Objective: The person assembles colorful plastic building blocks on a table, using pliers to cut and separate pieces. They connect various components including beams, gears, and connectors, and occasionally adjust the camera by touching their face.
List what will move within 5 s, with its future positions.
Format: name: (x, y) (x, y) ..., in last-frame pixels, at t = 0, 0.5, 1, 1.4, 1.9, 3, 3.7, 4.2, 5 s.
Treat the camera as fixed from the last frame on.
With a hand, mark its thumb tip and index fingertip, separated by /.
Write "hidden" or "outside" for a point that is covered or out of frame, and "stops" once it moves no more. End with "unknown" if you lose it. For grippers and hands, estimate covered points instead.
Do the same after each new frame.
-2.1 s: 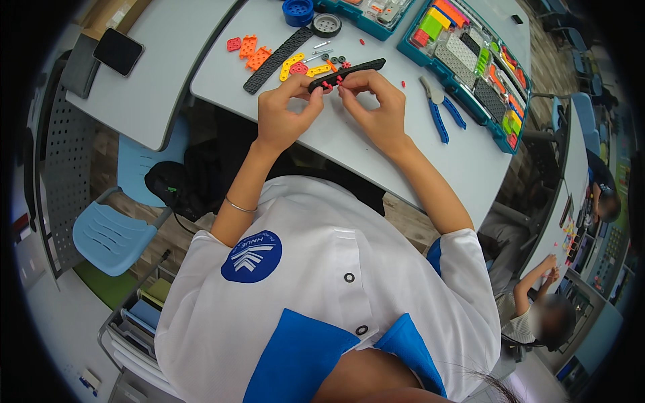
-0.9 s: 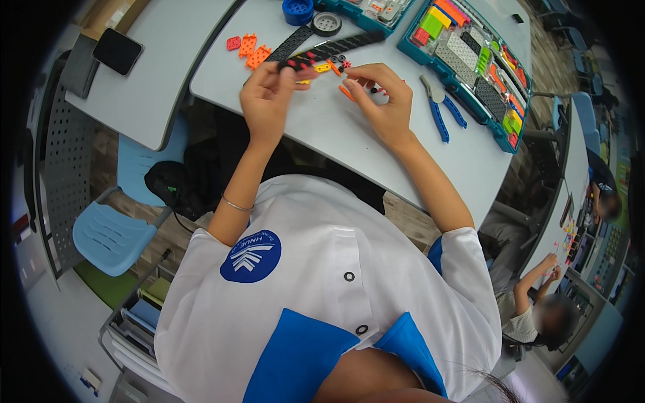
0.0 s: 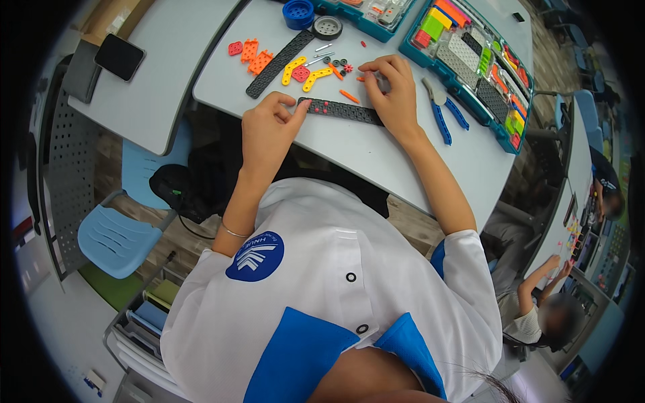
black perforated beam: (343, 111) (344, 110) (344, 110) (344, 110) (344, 110) (344, 110) (344, 110) (345, 109) (351, 99)
red square block: (300, 74) (300, 74) (299, 70) (348, 81) (359, 69) (356, 74) (362, 75) (332, 103) (334, 106)
left hand: (303, 105)/(295, 102) (305, 79)/(297, 61) (296, 74)/(294, 68) (338, 72)/(339, 72) (321, 51)/(317, 45) (343, 76)/(344, 69) (322, 76)/(328, 60) (314, 116)/(316, 89) (318, 114)/(327, 86)

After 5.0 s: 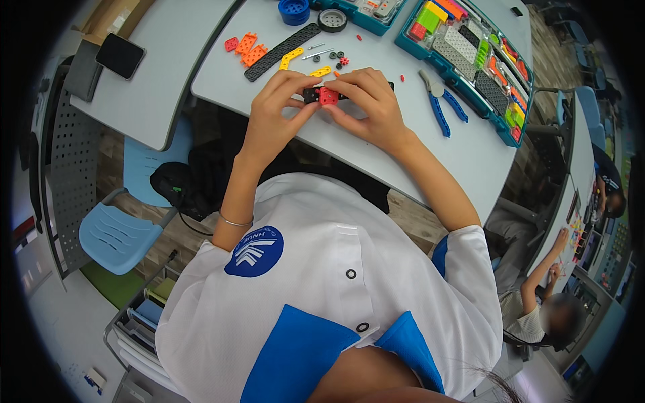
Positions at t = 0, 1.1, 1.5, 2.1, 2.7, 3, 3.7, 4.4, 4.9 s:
black perforated beam: (348, 92) (347, 89) (347, 89) (298, 41) (329, 61) (341, 78) (341, 82) (335, 77) (358, 48)
red square block: (329, 97) (318, 94) (316, 95) (264, 68) (296, 72) (318, 77) (318, 80) (305, 73) (332, 43)
yellow angled beam: (319, 73) (319, 73) (319, 73) (319, 73) (326, 72) (341, 67) (332, 74) (318, 64) (345, 34)
left hand: (314, 107)/(323, 78) (319, 101)/(315, 86) (319, 101)/(315, 86) (263, 69)/(264, 61) (298, 72)/(297, 59) (319, 79)/(318, 69) (321, 87)/(320, 70) (313, 80)/(311, 68) (285, 73)/(278, 61)
right hand: (329, 108)/(331, 87) (331, 103)/(329, 82) (330, 104)/(327, 82) (350, 76)/(350, 54) (333, 83)/(331, 69) (346, 73)/(345, 60) (334, 76)/(336, 66) (344, 70)/(345, 61) (390, 49)/(384, 54)

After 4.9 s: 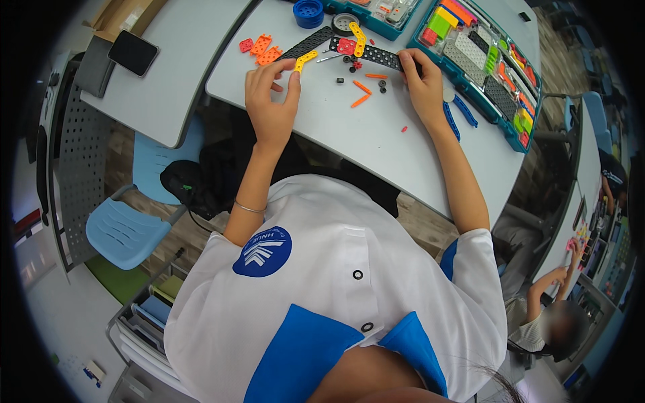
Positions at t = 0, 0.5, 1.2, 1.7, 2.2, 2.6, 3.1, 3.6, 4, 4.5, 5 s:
black perforated beam: (371, 52) (379, 45) (376, 52) (375, 56) (370, 64) (368, 68) (361, 74) (355, 76) (354, 80) (348, 92) (341, 96)
red square block: (346, 46) (357, 36) (351, 43) (346, 49) (339, 60) (335, 61) (326, 68) (320, 70) (314, 72) (305, 75) (306, 77)
yellow angled beam: (359, 38) (370, 29) (363, 35) (356, 41) (345, 51) (340, 56) (328, 61) (322, 64) (318, 67) (306, 83) (301, 83)
orange perforated bracket: (261, 44) (261, 44) (258, 48) (319, 66) (312, 63) (307, 66) (309, 67) (301, 69) (299, 71) (288, 74) hidden
left hand: (299, 75)/(293, 63) (306, 82)/(300, 71) (267, 60)/(257, 55) (315, 68)/(313, 59) (313, 67)/(315, 52) (313, 67)/(314, 54) (312, 67)/(319, 54) (304, 68)/(313, 49) (289, 54)/(308, 49) (260, 54)/(291, 62) (264, 52)/(292, 65)
right hand: (402, 54)/(396, 59) (409, 50)/(400, 57) (403, 51)/(397, 59) (397, 55)/(395, 59) (390, 64)/(389, 62) (382, 73)/(386, 70) (368, 88)/(378, 78) (359, 100)/(372, 88) (353, 105)/(364, 93) (345, 117)/(356, 106) (337, 124)/(347, 119)

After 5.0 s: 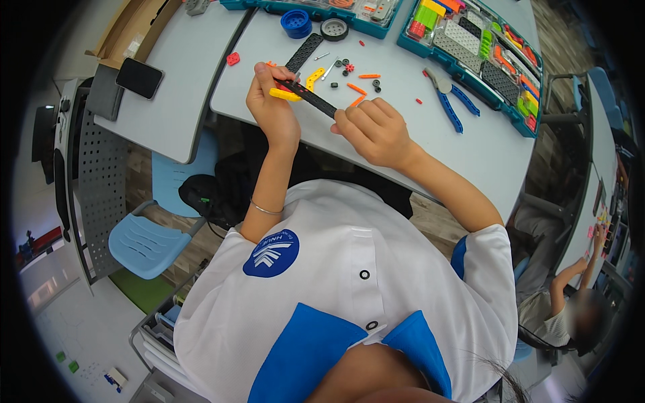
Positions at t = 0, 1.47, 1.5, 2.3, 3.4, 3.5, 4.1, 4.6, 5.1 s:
black perforated beam: (317, 102) (382, 103) (382, 102) (360, 101) (381, 102) (381, 103) (373, 107) stops
red square block: (282, 89) (350, 99) (351, 97) (335, 96) (334, 93) (334, 95) (333, 105) stops
yellow angled beam: (284, 95) (361, 91) (361, 89) (345, 89) (343, 80) (342, 80) (339, 89) stops
orange perforated bracket: hidden (337, 93) (337, 91) (322, 90) (324, 87) (323, 91) (322, 103) stops
orange perforated bracket: (271, 65) (271, 65) (271, 65) (267, 66) (418, 97) (417, 98) (407, 102) (408, 101) (421, 102)
left hand: (257, 68)/(286, 77) (312, 91)/(318, 90) (310, 90)/(316, 89) (272, 65)/(264, 63) (384, 114)/(384, 96) (387, 117)/(388, 98) (392, 117)/(392, 100) stops
right hand: (334, 128)/(343, 122) (460, 377)/(499, 348) (466, 376)/(505, 345) (384, 102)/(401, 92) (408, 99)/(411, 95) (408, 103)/(412, 98) (404, 111)/(410, 100) (403, 106)/(410, 97) (416, 99)/(414, 100)

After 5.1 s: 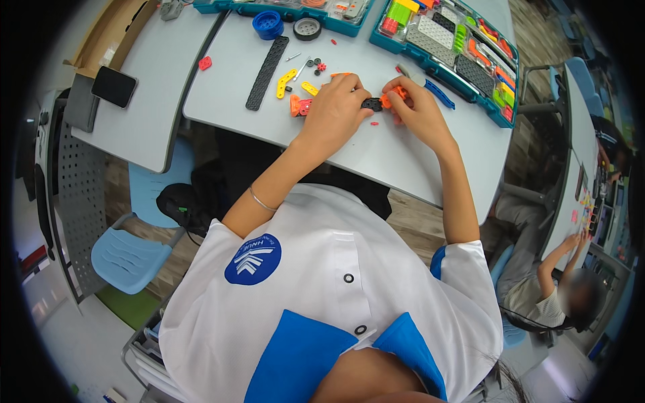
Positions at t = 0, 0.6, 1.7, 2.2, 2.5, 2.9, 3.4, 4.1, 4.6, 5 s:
black perforated beam: (346, 105) (344, 106) (230, 80) (219, 83) stops
red square block: (304, 106) (305, 107) (193, 113) (195, 104) stops
yellow angled beam: (310, 89) (309, 88) (187, 95) (198, 94) stops
orange perforated bracket: (294, 105) (295, 105) (183, 122) (181, 108) stops
orange perforated bracket: (394, 98) (392, 99) (266, 48) (242, 50) stops
long metal axle: (301, 69) (301, 69) (301, 69) (301, 69) (307, 68) (312, 69) (338, 74) stops
left hand: (369, 113)/(367, 97) (371, 115)/(368, 100) (258, 67)/(247, 54) (275, 73)/(268, 61) (300, 78)/(298, 67) (304, 71)/(306, 62) (336, 78)/(338, 70) (328, 78)/(331, 71) stops
right hand: (389, 95)/(387, 96) (388, 98)/(389, 97) (372, 98)/(377, 81) (368, 104)/(369, 99) (369, 105)/(370, 103) (371, 105)/(371, 103) (368, 77)/(368, 63) (357, 74)/(352, 64) stops

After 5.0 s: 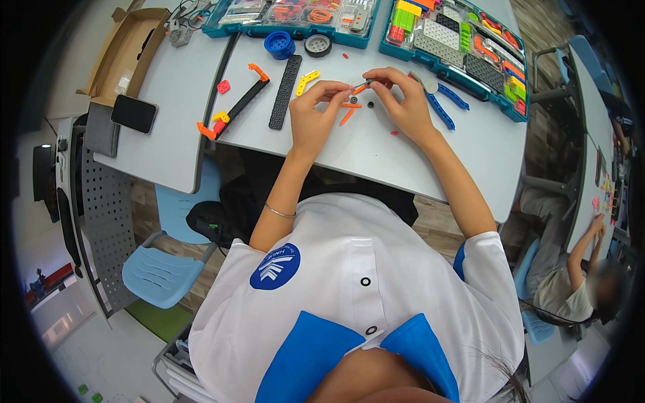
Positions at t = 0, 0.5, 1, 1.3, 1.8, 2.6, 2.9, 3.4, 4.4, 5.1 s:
long metal axle: (358, 86) (357, 84) (363, 88) (360, 86) (356, 80) (360, 84) (328, 68) (317, 64) (320, 71) (332, 77)
small gray spacer: (368, 82) (366, 82) (358, 89) (355, 86) (341, 82) (345, 84) (313, 74) (303, 72) (314, 79) (332, 84)
gray wheel with black tire: (317, 45) (317, 45) (317, 45) (317, 45) (317, 45) (317, 45) (317, 45) (333, 44) (328, 60) (329, 60)
left hand: (345, 94)/(346, 85) (348, 91)/(348, 81) (349, 93)/(350, 86) (348, 91)/(348, 81) (342, 89)/(340, 76) (344, 90)/(343, 78) (317, 79)/(316, 69) (306, 76)/(305, 67) (323, 80)/(313, 72) (336, 87)/(332, 75)
right hand: (372, 88)/(365, 77) (369, 88)/(365, 78) (362, 97)/(357, 82) (368, 90)/(366, 81) (377, 81)/(375, 73) (369, 92)/(366, 80) (359, 81)/(357, 65) (337, 56)/(340, 47) (371, 74)/(367, 69) (356, 87)/(357, 77)

